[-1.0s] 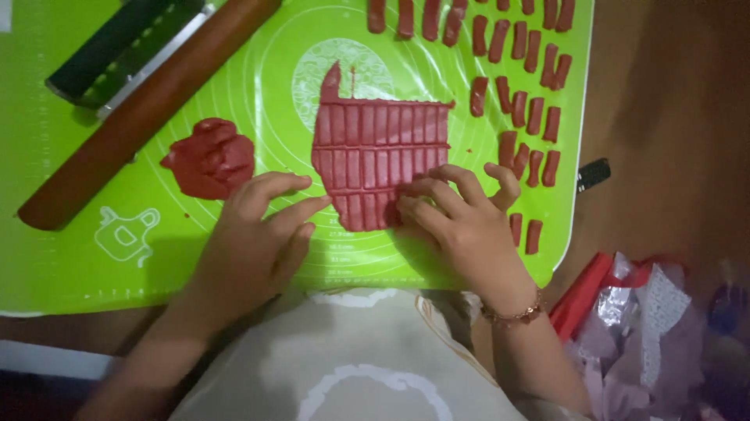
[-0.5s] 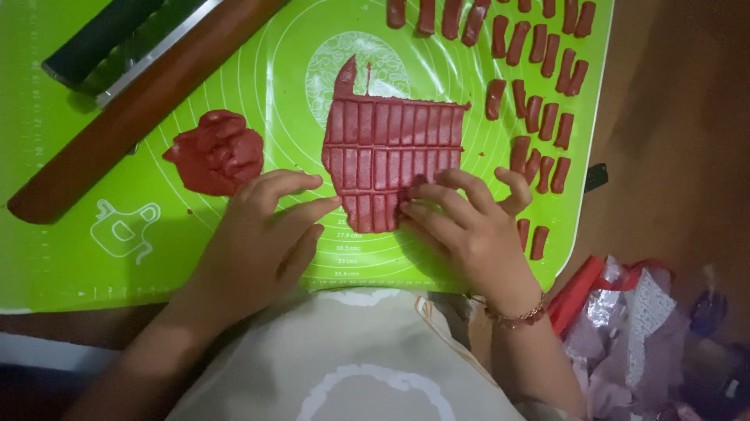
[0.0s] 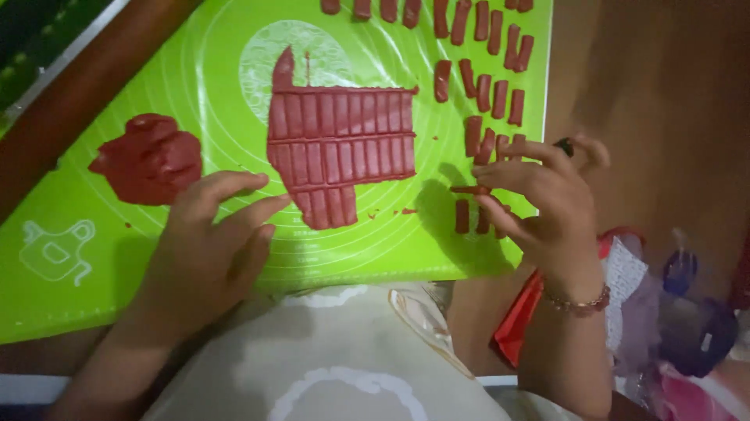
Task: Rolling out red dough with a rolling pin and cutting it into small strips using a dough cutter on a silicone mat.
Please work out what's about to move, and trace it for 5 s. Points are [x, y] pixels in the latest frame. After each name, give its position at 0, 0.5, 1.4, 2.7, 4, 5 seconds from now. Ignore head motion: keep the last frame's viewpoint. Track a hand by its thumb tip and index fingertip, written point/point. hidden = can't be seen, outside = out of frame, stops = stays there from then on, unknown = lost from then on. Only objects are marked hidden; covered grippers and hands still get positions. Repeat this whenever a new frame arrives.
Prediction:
red dough strip: [470, 189] [455, 214] hidden [459, 199] stops
red dough strip: [349, 205] [349, 205] [341, 203] [488, 173] [513, 172] [513, 172]
red dough strip: [335, 207] [335, 207] [335, 207] [335, 207] [339, 165] [495, 188]
left hand: [264, 228]/[282, 200] [263, 224]/[280, 199] [258, 225]/[274, 203] [234, 236]/[252, 205] [260, 229]/[277, 205] [264, 225]/[282, 199]
right hand: [474, 190]/[481, 175] [447, 246]/[453, 216] [356, 211]/[344, 197] [507, 205]/[498, 182] [355, 188]/[357, 177] [501, 202]/[503, 185]

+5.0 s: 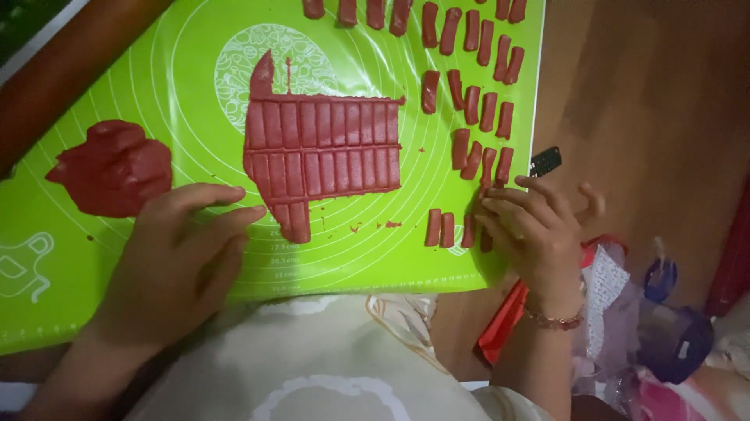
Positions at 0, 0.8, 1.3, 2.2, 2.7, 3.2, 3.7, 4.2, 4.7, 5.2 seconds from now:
red dough strip: [487, 166] [490, 159] [502, 167] [494, 148] [494, 148] [495, 146] [498, 161] [489, 155] stops
right hand: [485, 215]/[488, 199] [497, 166]/[492, 148] [515, 162]/[512, 156] [491, 203]/[491, 190] [494, 185]/[492, 171] [502, 146]/[499, 130] [520, 161]/[508, 152] [527, 146]/[503, 131] [518, 150]/[503, 136] [303, 247]/[310, 224]

